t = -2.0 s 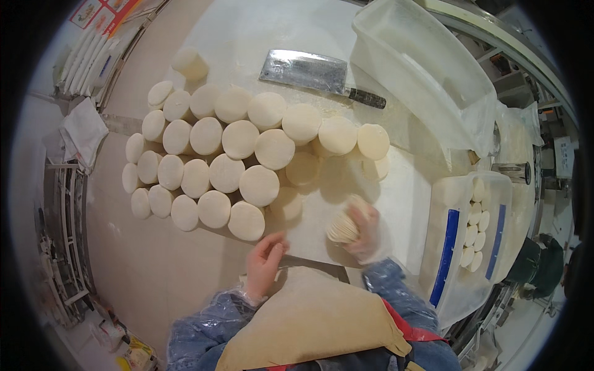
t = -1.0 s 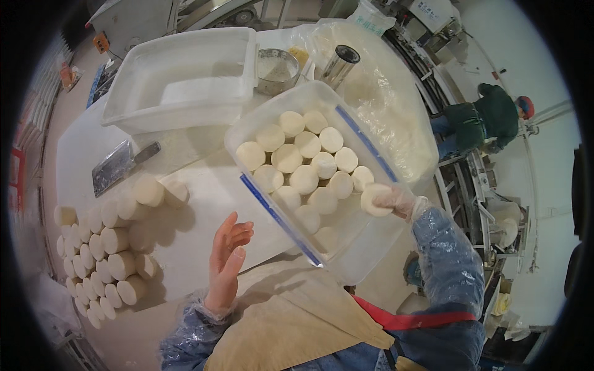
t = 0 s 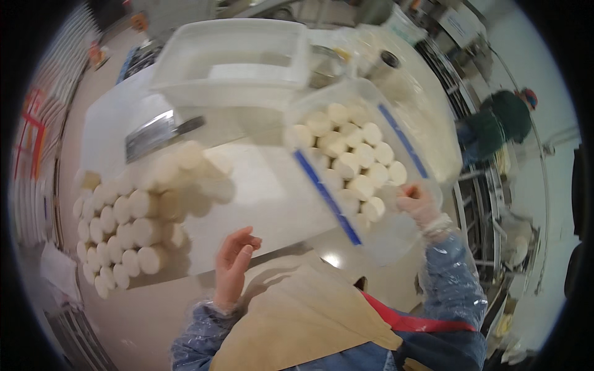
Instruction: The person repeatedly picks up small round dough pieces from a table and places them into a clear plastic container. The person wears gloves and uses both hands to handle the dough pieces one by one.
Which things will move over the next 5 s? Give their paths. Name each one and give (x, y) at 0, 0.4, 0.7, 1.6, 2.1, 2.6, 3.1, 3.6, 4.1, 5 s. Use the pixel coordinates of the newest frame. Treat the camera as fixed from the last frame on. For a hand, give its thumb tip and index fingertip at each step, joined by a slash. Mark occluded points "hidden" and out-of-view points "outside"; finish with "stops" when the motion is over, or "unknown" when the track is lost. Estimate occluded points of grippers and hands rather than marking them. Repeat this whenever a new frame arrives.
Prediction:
stack of round dough wrappers 2: (169, 205) (169, 205) (182, 200) (177, 238) (182, 238) (203, 233) (185, 201) (221, 239) (411, 195) (390, 192)
left hand: (252, 248)/(252, 228) (214, 278)/(216, 267) (202, 266)/(202, 258) (195, 260)/(195, 252) (204, 280)/(203, 267) (197, 282)/(199, 274) (199, 283)/(202, 275) (206, 233)/(204, 216) (289, 206)/(285, 180) (221, 211)/(220, 199)
right hand: (395, 200)/(397, 192) (199, 225)/(195, 210) (190, 196)/(195, 191) (182, 246)/(183, 218) (201, 247)/(188, 229) (200, 233)/(187, 209) (199, 216)/(185, 193) (218, 253)/(227, 210) (406, 193)/(401, 189) (371, 158)/(367, 163)

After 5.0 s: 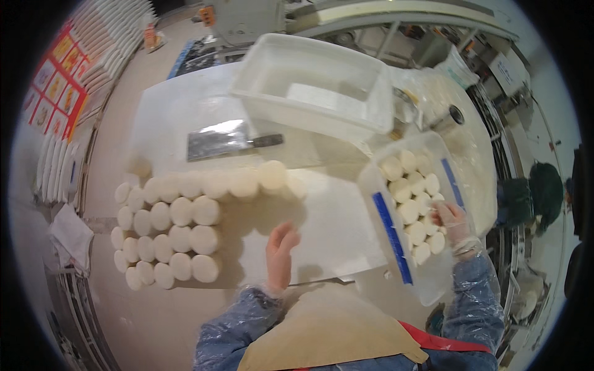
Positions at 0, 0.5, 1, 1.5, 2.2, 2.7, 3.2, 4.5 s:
stack of round dough wrappers 3: (272, 175) (280, 181) (313, 166) (319, 172) (465, 243) (441, 240) hidden hidden
stack of round dough wrappers 4: (243, 182) (243, 182) (243, 182) (243, 182) (243, 182) (243, 182) (243, 182) (295, 231)
left hand: (293, 234)/(292, 221) (282, 207)/(274, 191) (297, 273)/(302, 257) (293, 263)/(297, 249) (381, 238)/(385, 214) (384, 238)/(389, 222) (302, 237)/(301, 224) (265, 281)/(265, 267)
right hand: (431, 207)/(426, 211) (279, 180)/(287, 177) (318, 189)/(331, 170) (312, 188)/(329, 168) (473, 246)/(469, 238) (441, 237)/(435, 237) (448, 209)/(453, 206) (282, 234)/(283, 216)

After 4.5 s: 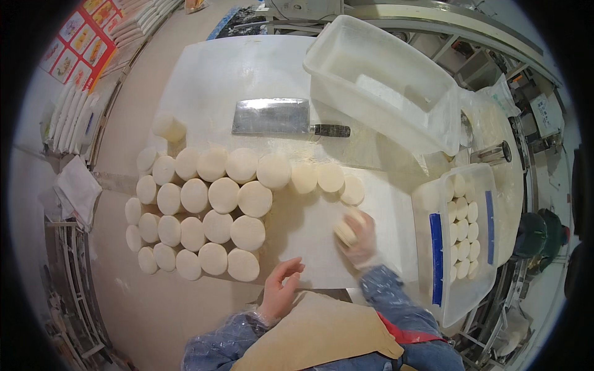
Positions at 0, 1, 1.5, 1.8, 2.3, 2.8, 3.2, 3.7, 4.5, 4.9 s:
clear plastic container with blue handles: (459, 239) (459, 239) (459, 239) (459, 239) (462, 253) (450, 252) (462, 264) (505, 261) outside outside
stack of round dough wrappers 4: (349, 228) (405, 282) (437, 302) (426, 303) (432, 301) stops
left hand: (301, 276)/(303, 260) (387, 280)/(389, 251) (421, 276)/(410, 251) (431, 273)/(425, 248) (467, 223)/(469, 203) (436, 166)/(433, 162) (477, 172)/(477, 173) (520, 242)/(516, 241) outside outside
right hand: (329, 227)/(337, 209) (392, 293)/(413, 255) (434, 302)/(427, 296) (428, 303)/(422, 298) (437, 299)/(436, 294) (444, 309)/(445, 307) (427, 330)/(424, 334) (407, 283)/(393, 295) outside outside

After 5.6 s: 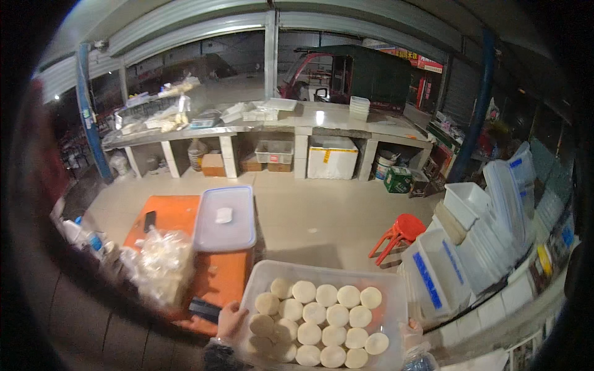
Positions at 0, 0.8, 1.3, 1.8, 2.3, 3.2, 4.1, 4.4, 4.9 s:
clear plastic container with blue handles: (320, 320) (306, 167) (313, 142) (317, 130) (319, 129) hidden hidden hidden hidden
left hand: (246, 310)/(245, 310) (264, 168)/(264, 171) (284, 134)/(283, 137) (290, 127)/(289, 130) (310, 127)/(309, 128) (402, 171)/(403, 173) (470, 195)/(474, 201) (536, 250)/(540, 257) unknown
right hand: (400, 321)/(400, 319) (345, 170)/(346, 170) (344, 147)/(345, 148) (335, 127)/(336, 129) (346, 135)/(348, 138) (356, 190)/(355, 196) (420, 298)/(419, 303) (420, 342)/(414, 346) unknown

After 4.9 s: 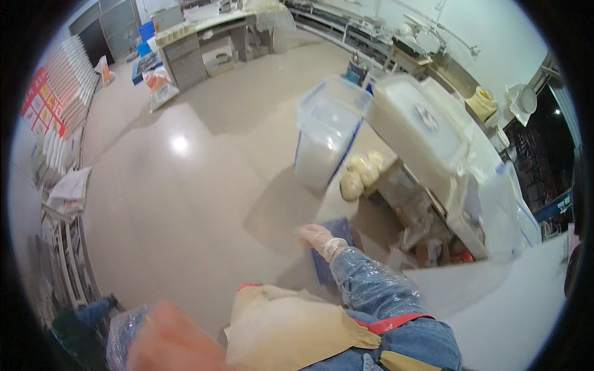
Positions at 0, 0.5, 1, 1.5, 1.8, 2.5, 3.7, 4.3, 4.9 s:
second clear plastic container with blue handles: (334, 109) (334, 115) (335, 116) (279, 45) (247, 17) (229, 15) stops
stack of round dough wrappers 5: hidden hidden hidden hidden hidden (188, 45) (204, 35) (231, 16) (221, 32)
left hand: outside (191, 117)/(189, 111) (143, 166)/(137, 171) (212, 59)/(211, 60) (210, 48)/(210, 49) (189, 40)/(185, 45) (197, 35)/(197, 36) (210, 16)/(207, 17) (212, 22)/(210, 24)
right hand: (299, 230)/(298, 234) (322, 148)/(310, 161) (325, 140)/(320, 146) (287, 69)/(285, 71) (259, 29)/(258, 32) (189, 37)/(191, 42) (201, 35)/(200, 29) (226, 14)/(227, 16) (218, 27)/(219, 30)

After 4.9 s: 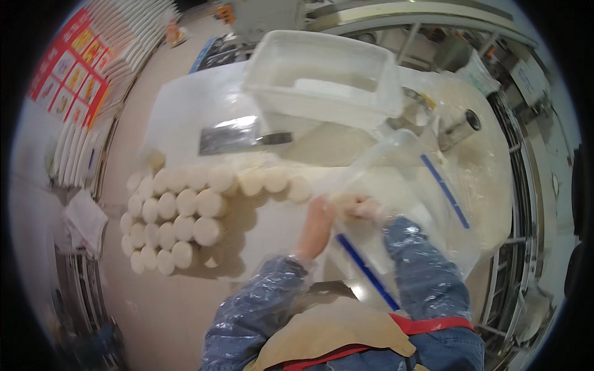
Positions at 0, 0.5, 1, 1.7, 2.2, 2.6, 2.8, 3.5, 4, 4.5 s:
stack of round dough wrappers 5: (345, 206) (338, 218) (338, 218) (338, 218) (338, 218) (338, 218) hidden hidden hidden hidden
stack of round dough wrappers 6: (207, 230) (219, 228) (244, 234) (258, 243) (234, 218) (265, 251) (305, 268) (359, 197) hidden hidden
stack of round dough wrappers 7: (210, 203) (210, 203) (210, 203) (210, 203) (210, 203) (210, 203) (210, 203) (210, 203) (225, 202) (260, 245)
left hand: (325, 211)/(321, 198) (227, 252)/(217, 237) (245, 294)/(246, 277) (231, 293)/(234, 284) (240, 290)/(245, 284) (245, 251)/(253, 241) (291, 258)/(295, 228) (320, 206)/(316, 187) (226, 227)/(219, 215) (219, 271)/(220, 253)
right hand: (342, 203)/(344, 198) (228, 231)/(242, 222) (258, 239)/(258, 214) (263, 233)/(268, 210) (254, 232)/(256, 204) (271, 263)/(290, 231) (321, 267)/(340, 225) (362, 182)/(362, 185) (229, 207)/(243, 207) (252, 258)/(256, 230)

